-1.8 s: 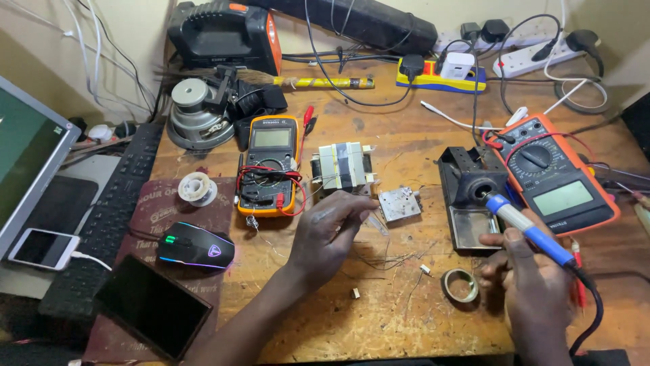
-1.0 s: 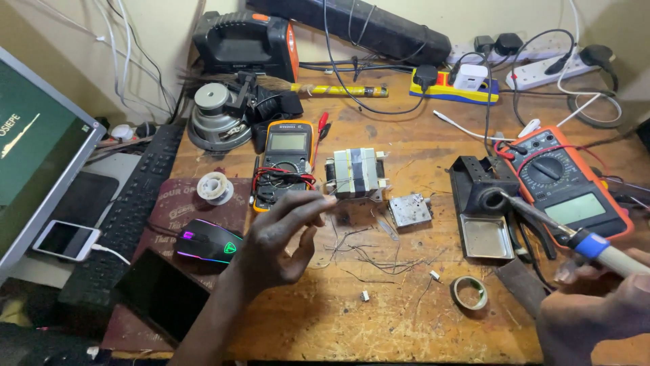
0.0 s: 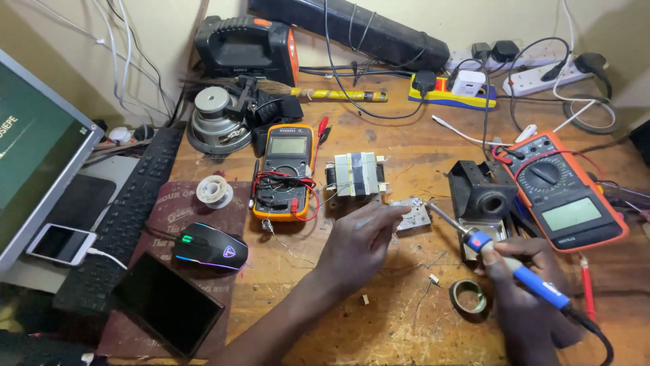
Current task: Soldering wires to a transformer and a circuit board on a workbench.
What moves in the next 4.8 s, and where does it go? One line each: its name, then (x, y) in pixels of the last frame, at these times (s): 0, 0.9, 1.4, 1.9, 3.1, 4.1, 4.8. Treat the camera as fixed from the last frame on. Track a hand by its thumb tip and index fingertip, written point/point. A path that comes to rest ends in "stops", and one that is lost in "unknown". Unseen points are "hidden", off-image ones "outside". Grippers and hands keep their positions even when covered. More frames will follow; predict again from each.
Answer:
blue and grey soldering iron: (485, 247) (473, 249) (473, 249) (473, 250) (469, 253) (471, 253) (490, 255)
left hand: (394, 223)/(410, 209) (389, 218)/(403, 216) (390, 215)/(405, 211) (401, 205)/(406, 206) (394, 212)/(407, 202) (398, 207)/(406, 207) (410, 209)/(409, 207)
right hand: (489, 252)/(501, 250) (476, 257)/(485, 253) (476, 257)/(486, 254) (476, 256)/(483, 254) (470, 259)/(477, 256) (474, 260)/(481, 258) (496, 264)/(508, 264)

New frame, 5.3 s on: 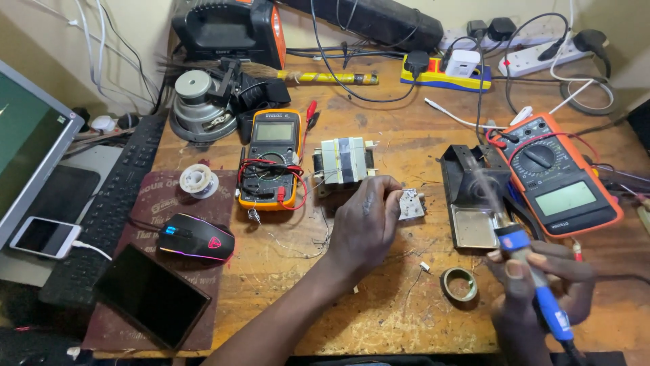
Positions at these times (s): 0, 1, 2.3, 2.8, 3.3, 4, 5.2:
blue and grey soldering iron: (517, 247) (473, 265) (477, 265) (484, 264) (485, 266) (521, 252) (532, 213)
right hand: (517, 261)/(539, 265) (473, 282)/(486, 275) (478, 283)/(498, 271) (480, 277)/(503, 276) (481, 280)/(505, 279) (517, 263)/(533, 268) (552, 213)/(549, 214)

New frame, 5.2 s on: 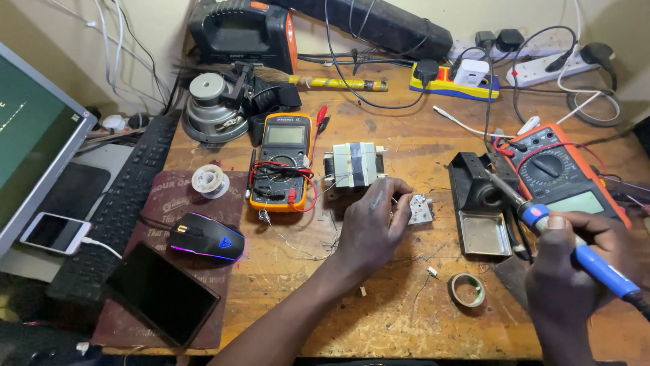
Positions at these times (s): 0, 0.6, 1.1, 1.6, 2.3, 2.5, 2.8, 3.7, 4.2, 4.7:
blue and grey soldering iron: (541, 220) (547, 217) (538, 247) (523, 247) (532, 247) (536, 244) (547, 245) (496, 261) stops
right hand: (561, 220)/(558, 220) (568, 217)/(562, 218) (565, 250)/(547, 252) (549, 253)/(539, 249) (557, 252)/(545, 251) (563, 252)/(550, 249) (564, 257)/(572, 251) (510, 277)/(519, 269) stops

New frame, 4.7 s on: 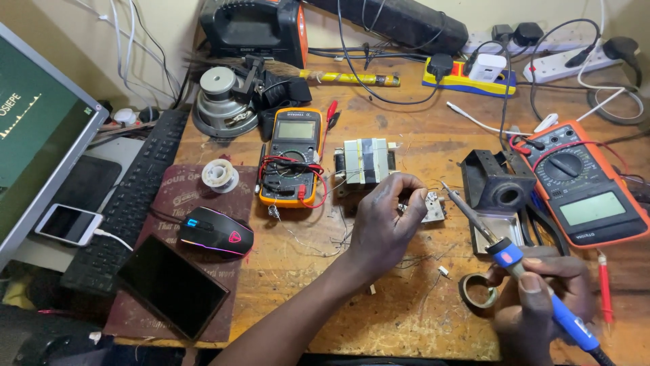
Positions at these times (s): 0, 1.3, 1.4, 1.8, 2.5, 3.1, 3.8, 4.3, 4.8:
blue and grey soldering iron: (512, 261) (518, 265) (517, 264) (513, 262) (519, 261) (482, 232) (481, 232) (477, 248) (544, 246)
left hand: (421, 192)/(422, 199) (420, 191)/(425, 187) (420, 191)/(423, 190) (422, 191)/(425, 190) (423, 193)/(426, 191) (324, 152)/(326, 154) (390, 204)/(392, 205) (410, 243)/(406, 239) (408, 228)/(405, 225)
right hand: (526, 279)/(533, 271) (535, 282)/(540, 272) (533, 279)/(539, 272) (527, 278)/(536, 270) (535, 276)/(541, 267) (490, 249)/(501, 238) (486, 244)/(495, 230) (485, 257)/(490, 250) (575, 252)/(554, 244)

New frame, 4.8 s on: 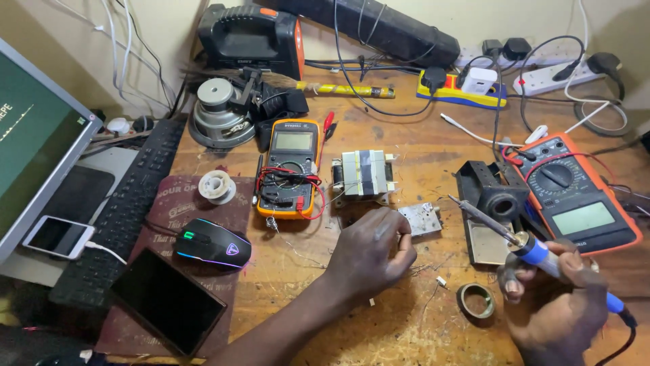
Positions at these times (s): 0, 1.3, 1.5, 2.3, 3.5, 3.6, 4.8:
blue and grey soldering iron: (538, 255) (578, 272) (636, 257) (586, 221) (635, 227) outside (579, 217)
folded sandpaper strip: hidden (544, 290) (564, 263) (474, 188) (454, 170) (425, 170) (419, 168)
left hand: (406, 238)/(403, 236) (505, 262)/(508, 223) (534, 279)/(511, 227) (466, 181)/(470, 190) (448, 163)/(453, 174) (410, 159)/(409, 179) (419, 157)/(431, 172)
right hand: (568, 261)/(548, 253) (557, 313)/(579, 284) (573, 284)/(644, 268) (621, 224)/(600, 211) outside outside (612, 229)/(595, 213)

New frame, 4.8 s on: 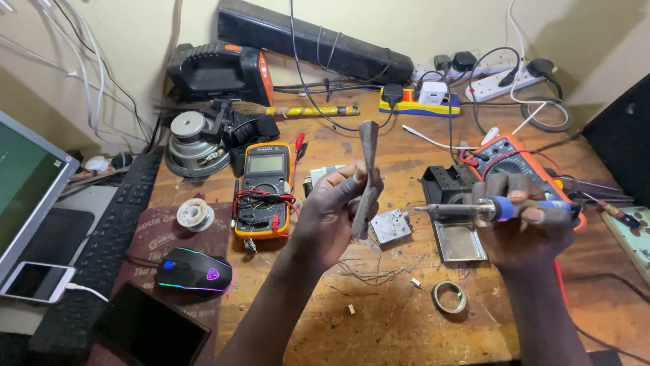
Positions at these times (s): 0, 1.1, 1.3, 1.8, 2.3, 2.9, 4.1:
blue and grey soldering iron: (505, 209) (524, 208) (502, 206) (497, 212) (497, 213) (519, 214) (521, 196)
folded sandpaper strip: (367, 180) (364, 187) (400, 202) (408, 216) (409, 217) (400, 209) (470, 256)
left hand: (364, 170)/(378, 183) (357, 176)/(365, 191) (394, 194)/(394, 208) (403, 206)/(400, 219) (405, 209)/(403, 222) (397, 198)/(402, 212) (388, 196)/(378, 168)
right hand: (532, 216)/(515, 204) (545, 202)/(527, 203) (525, 202)/(505, 199) (517, 209)/(499, 205) (521, 214)/(501, 208) (547, 221)/(532, 215) (549, 197)/(529, 189)

